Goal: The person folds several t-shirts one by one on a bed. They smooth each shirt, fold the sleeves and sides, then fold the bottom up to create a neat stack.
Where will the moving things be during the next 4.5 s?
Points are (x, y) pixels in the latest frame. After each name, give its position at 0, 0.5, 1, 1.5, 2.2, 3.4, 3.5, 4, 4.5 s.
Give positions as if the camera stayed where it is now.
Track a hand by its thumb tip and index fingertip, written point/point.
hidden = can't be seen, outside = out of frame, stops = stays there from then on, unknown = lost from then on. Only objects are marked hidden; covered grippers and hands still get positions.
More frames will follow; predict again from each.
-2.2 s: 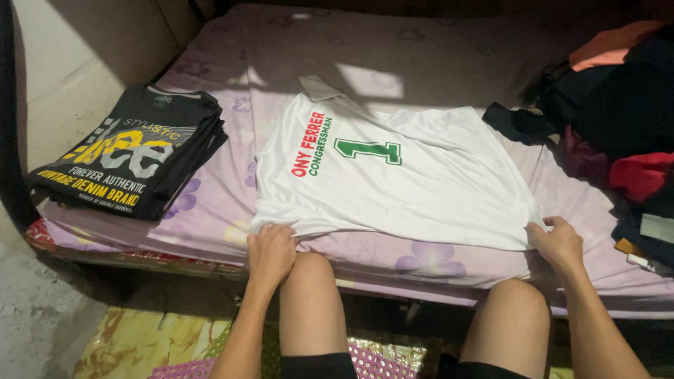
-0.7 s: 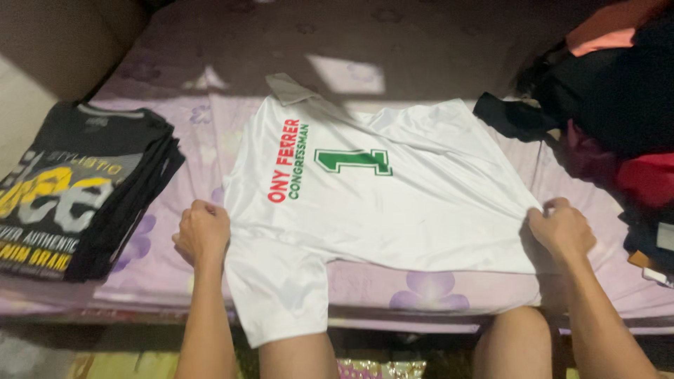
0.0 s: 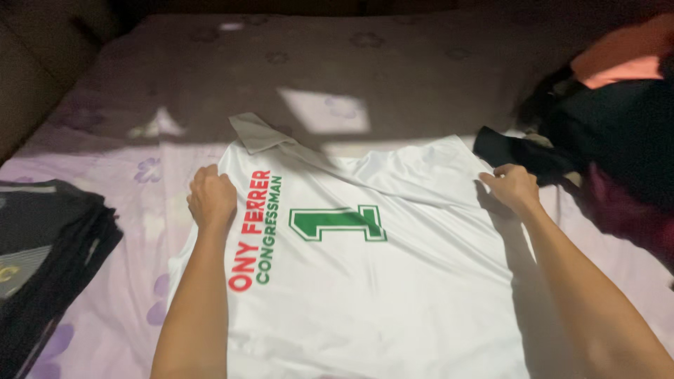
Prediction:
white t-shirt with red and green print: (363, 263) (356, 251) (354, 242) (365, 256) (365, 256) (375, 235) (371, 228) (366, 201) (369, 206)
left hand: (223, 177)/(216, 173) (217, 160)/(196, 148) (231, 126)/(218, 112) (228, 229)/(209, 209) outside/(177, 349) (176, 246)/(180, 234) (190, 199)/(193, 191) (191, 240)/(180, 233) (184, 248)/(185, 244)
right hand: (482, 179)/(497, 176) (481, 159)/(501, 164) (490, 133)/(515, 121) (483, 238)/(494, 210) (563, 341)/(567, 306) (582, 256)/(585, 256) (571, 229)/(577, 231) (547, 241)/(551, 245) (547, 243)/(550, 240)

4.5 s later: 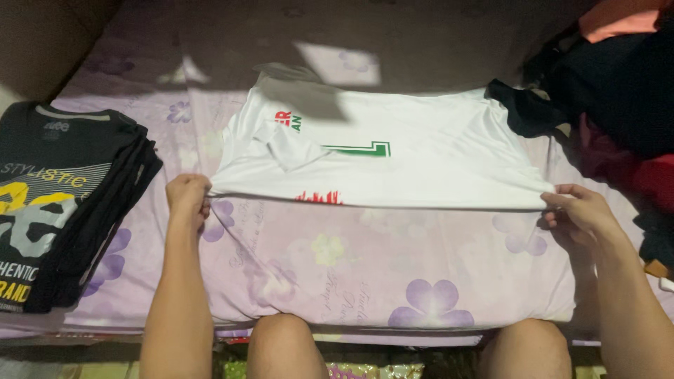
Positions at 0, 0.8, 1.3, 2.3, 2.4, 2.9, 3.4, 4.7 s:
white t-shirt with red and green print: (379, 153) (366, 217) (367, 222) (369, 210) (373, 208) (365, 220) (370, 219) (363, 217)
left hand: (212, 182)/(212, 179) (174, 290)/(170, 290) (255, 241)/(246, 241) (232, 188)/(229, 189) (222, 185)/(220, 185) (212, 168)/(203, 170) (211, 173)/(206, 175) (194, 170)/(192, 169)
right hand: (543, 193)/(547, 191) (566, 275)/(570, 263) (528, 242)/(538, 231) (301, 252)/(301, 223) (322, 226)/(327, 203) (486, 155)/(508, 150) (506, 168)/(521, 166) (515, 157)/(512, 165)

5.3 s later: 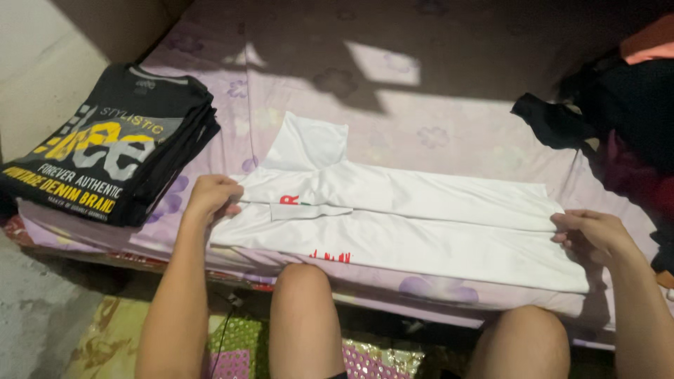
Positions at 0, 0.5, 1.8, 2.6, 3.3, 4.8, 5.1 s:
white t-shirt with red and green print: (398, 221) (394, 216) (405, 199) (399, 189) (401, 201) (396, 209) (396, 207)
left hand: (240, 193)/(239, 189) (246, 144)/(245, 142) (293, 121)/(290, 118) (277, 115)/(272, 116) (245, 164)/(245, 160) (258, 209)/(252, 183) (258, 210)/(252, 194)
right hand: (563, 221)/(562, 221) (565, 179)/(561, 183) (524, 146)/(535, 153) (537, 141)/(541, 146) (558, 185)/(555, 188) (537, 203)/(533, 193) (573, 218)/(578, 213)

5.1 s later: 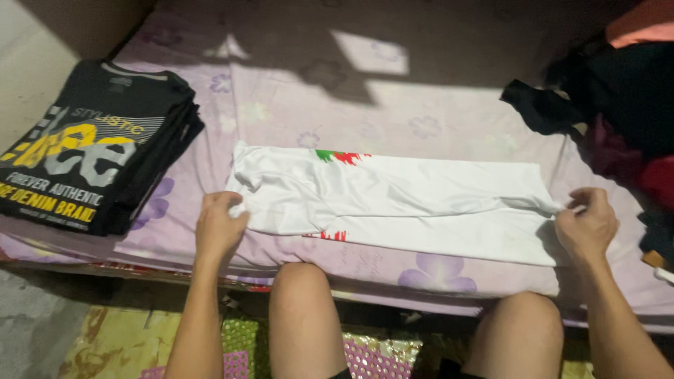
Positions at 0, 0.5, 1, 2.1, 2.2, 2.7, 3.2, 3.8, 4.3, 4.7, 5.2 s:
left hand: (249, 212)/(242, 196) (234, 218)/(235, 214) (236, 191)/(227, 201) (252, 135)/(254, 131) (254, 140)/(253, 138) (246, 152)/(232, 156) (250, 142)/(242, 145) (245, 132)/(241, 142) (282, 142)/(275, 139) (316, 162)/(302, 145) (235, 145)/(231, 140)
right hand: (567, 208)/(573, 204) (567, 224)/(559, 223) (432, 185)/(433, 180) (400, 151)/(405, 149) (417, 151)/(424, 152) (542, 184)/(557, 189) (534, 165)/(542, 173) (545, 161)/(546, 179) (474, 160)/(486, 147) (438, 185)/(448, 162) (504, 191)/(524, 172)

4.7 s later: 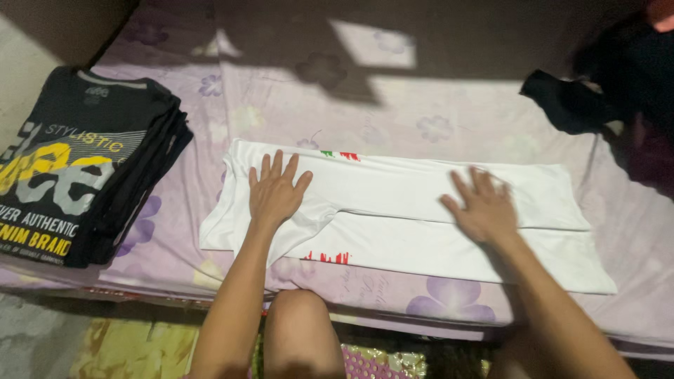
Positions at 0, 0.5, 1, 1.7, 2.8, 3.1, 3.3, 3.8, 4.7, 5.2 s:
left hand: (309, 176)/(294, 156) (221, 158)/(218, 151) (234, 147)/(228, 134) (205, 228)/(205, 215) (228, 202)/(227, 190) (196, 226)/(189, 208) (235, 205)/(234, 188) (300, 207)/(288, 181) (303, 203)/(286, 177) (514, 193)/(502, 179)
right hand: (443, 199)/(454, 172) (516, 205)/(539, 183) (494, 184)/(511, 164) (488, 206)/(516, 200) (321, 207)/(328, 183) (302, 238)/(311, 200) (299, 239)/(312, 197) (464, 223)/(485, 197) (554, 219)/(581, 223) (543, 209)/(564, 201)

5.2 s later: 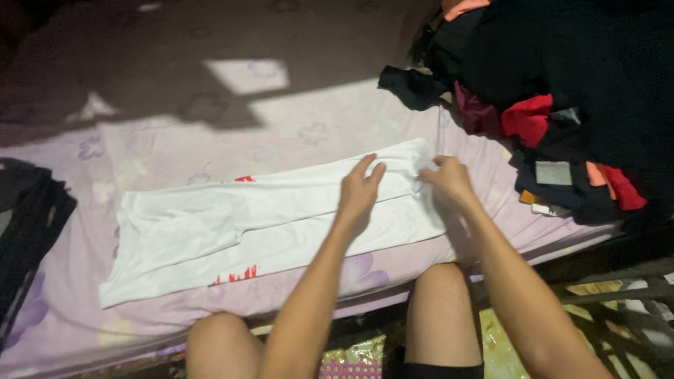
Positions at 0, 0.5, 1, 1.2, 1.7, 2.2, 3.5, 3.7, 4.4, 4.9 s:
white t-shirt with red and green print: (290, 219) (290, 214) (273, 218) (251, 224) (223, 224) (214, 229) (205, 227) (205, 227) (143, 221) outside
left hand: (380, 165)/(374, 156) (339, 157)/(363, 156) (342, 155)/(363, 147) (297, 148)/(323, 139) (124, 189)/(172, 175) (99, 206)/(141, 193) (102, 247)/(93, 226) (108, 230)/(89, 188) (16, 198)/(21, 192) outside
right hand: (419, 172)/(436, 160) (382, 170)/(374, 162) (347, 177)/(360, 149) (302, 177)/(319, 145) (115, 229)/(145, 187) (88, 242)/(115, 205) (158, 230)/(154, 227) (161, 215)/(165, 223) (147, 158)/(142, 150) outside

